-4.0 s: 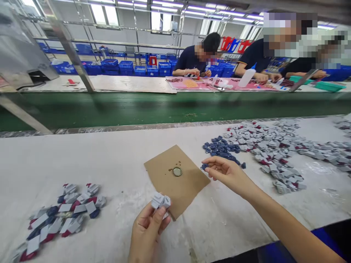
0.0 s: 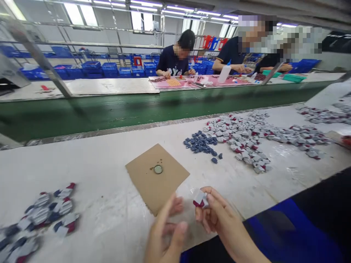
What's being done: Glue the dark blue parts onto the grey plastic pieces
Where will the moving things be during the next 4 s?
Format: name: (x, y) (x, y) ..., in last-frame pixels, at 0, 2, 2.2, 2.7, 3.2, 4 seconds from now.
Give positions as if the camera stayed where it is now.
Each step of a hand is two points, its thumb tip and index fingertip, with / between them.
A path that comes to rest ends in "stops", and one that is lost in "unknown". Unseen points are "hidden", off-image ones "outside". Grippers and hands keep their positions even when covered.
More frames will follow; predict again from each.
grey and maroon plastic piece: (200, 198) (108, 222) (107, 223) (106, 223) (110, 225) (126, 225)
small dark blue part: (220, 156) (215, 157) (197, 167) (170, 174) (163, 166) (147, 198)
left hand: (175, 221)/(171, 199) (102, 228)/(104, 218) (101, 228)/(103, 217) (100, 227)/(102, 216) (103, 228)/(104, 218) (125, 225)/(121, 221)
right hand: (206, 191)/(198, 198) (212, 160)/(211, 157) (193, 169)/(194, 165) (163, 180)/(162, 174) (160, 170)/(154, 166) (139, 199)/(129, 193)

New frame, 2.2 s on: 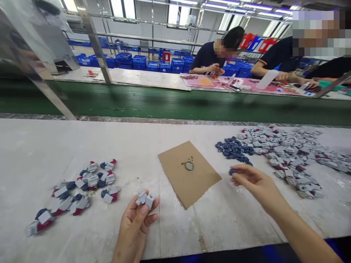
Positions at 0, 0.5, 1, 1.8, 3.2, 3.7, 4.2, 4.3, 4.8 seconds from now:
grey and maroon plastic piece: (145, 200) (146, 200) (149, 203) (171, 208) hidden hidden (125, 209) stops
small dark blue part: (233, 172) (202, 172) (193, 162) (187, 188) hidden hidden (125, 199) stops
grey and maroon plastic piece: hidden hidden hidden hidden (314, 185) (291, 168) (230, 204) (219, 199) (190, 193)
left hand: (151, 203)/(146, 194) (151, 201)/(146, 193) (153, 203)/(148, 195) (178, 207)/(169, 202) unknown
right hand: (233, 172)/(232, 169) (203, 175)/(198, 169) (196, 165)/(190, 161) (192, 187)/(183, 179) (308, 179)/(305, 174) (285, 166)/(280, 165) (247, 222)/(239, 219) (240, 220)/(230, 217) (249, 174)/(246, 171)

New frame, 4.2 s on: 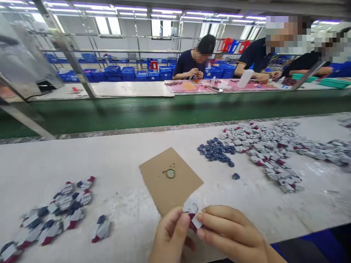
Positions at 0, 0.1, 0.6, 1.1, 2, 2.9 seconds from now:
grey and maroon plastic piece: (192, 214) (184, 209) (158, 206) (139, 207) (140, 207) (143, 206)
small dark blue part: (236, 176) (236, 176) (230, 172) (183, 193) (189, 200) (164, 178)
left hand: (194, 211)/(201, 210) (189, 209)/(193, 204) (167, 206)/(162, 194) (144, 207)/(148, 203) stops
right hand: (208, 231)/(198, 230) (205, 230)/(193, 228) (228, 175)/(227, 172) (179, 196)/(176, 192) (191, 198)/(183, 201) (166, 178)/(159, 174)

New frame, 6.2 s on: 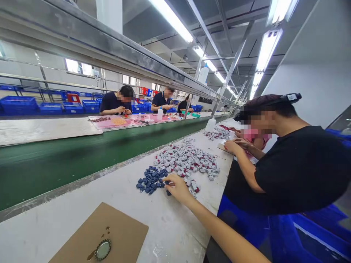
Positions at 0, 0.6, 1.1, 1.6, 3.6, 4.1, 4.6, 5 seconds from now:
small dark blue part: (166, 183) (142, 215) (142, 226) (137, 234) outside outside outside outside
right hand: (166, 182)/(161, 181) (140, 219)/(138, 210) (140, 232)/(140, 227) (134, 239)/(136, 227) outside outside outside outside

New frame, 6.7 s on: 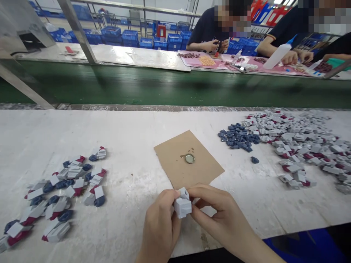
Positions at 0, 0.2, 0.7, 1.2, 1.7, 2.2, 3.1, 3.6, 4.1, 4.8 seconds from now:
grey and maroon plastic piece: (183, 203) (167, 189) (171, 192) (176, 201) (169, 183) (169, 184) (169, 191) (132, 195) (91, 199) (91, 199)
small dark blue part: (186, 181) (183, 186) (184, 187) (186, 194) (191, 156) (185, 171) (176, 185) (140, 195) (98, 207) (98, 207)
grey and maroon plastic piece: hidden hidden hidden hidden hidden hidden hidden (312, 168) (255, 203) (202, 197)
left hand: (177, 201)/(178, 194) (173, 189)/(169, 186) (174, 190)/(170, 185) (174, 198)/(172, 191) (175, 186)/(171, 183) (174, 187)/(171, 184) (173, 191)/(172, 187) unknown
right hand: (187, 202)/(176, 198) (186, 189)/(181, 187) (180, 191)/(175, 181) (184, 197)/(177, 187) (198, 158)/(188, 157) (190, 170)/(181, 163) (181, 183)/(175, 188) (296, 173)/(296, 161) (267, 204)/(248, 203) (251, 160)/(247, 158)

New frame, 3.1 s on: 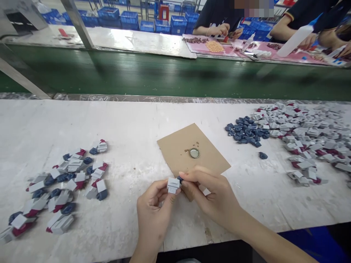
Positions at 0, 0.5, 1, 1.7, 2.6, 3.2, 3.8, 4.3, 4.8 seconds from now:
grey and maroon plastic piece: (174, 186) (135, 189) (94, 193) stops
small dark blue part: (180, 180) (143, 189) (101, 200) stops
grey and maroon plastic piece: hidden (333, 166) (268, 201) (211, 194) (168, 186) (174, 186) (173, 182) (161, 180) (171, 182)
small dark blue part: (263, 155) (263, 155) (263, 155) (263, 152) (201, 170) (203, 177) (186, 211) (198, 149) (192, 171)
right hand: (188, 178)/(181, 184) (314, 170)/(314, 158) (282, 203)/(259, 201) (261, 154)/(256, 152) (203, 167)/(201, 170) (200, 183)/(197, 168) (185, 221)/(177, 207) (203, 150)/(194, 148) (203, 175)/(187, 162)

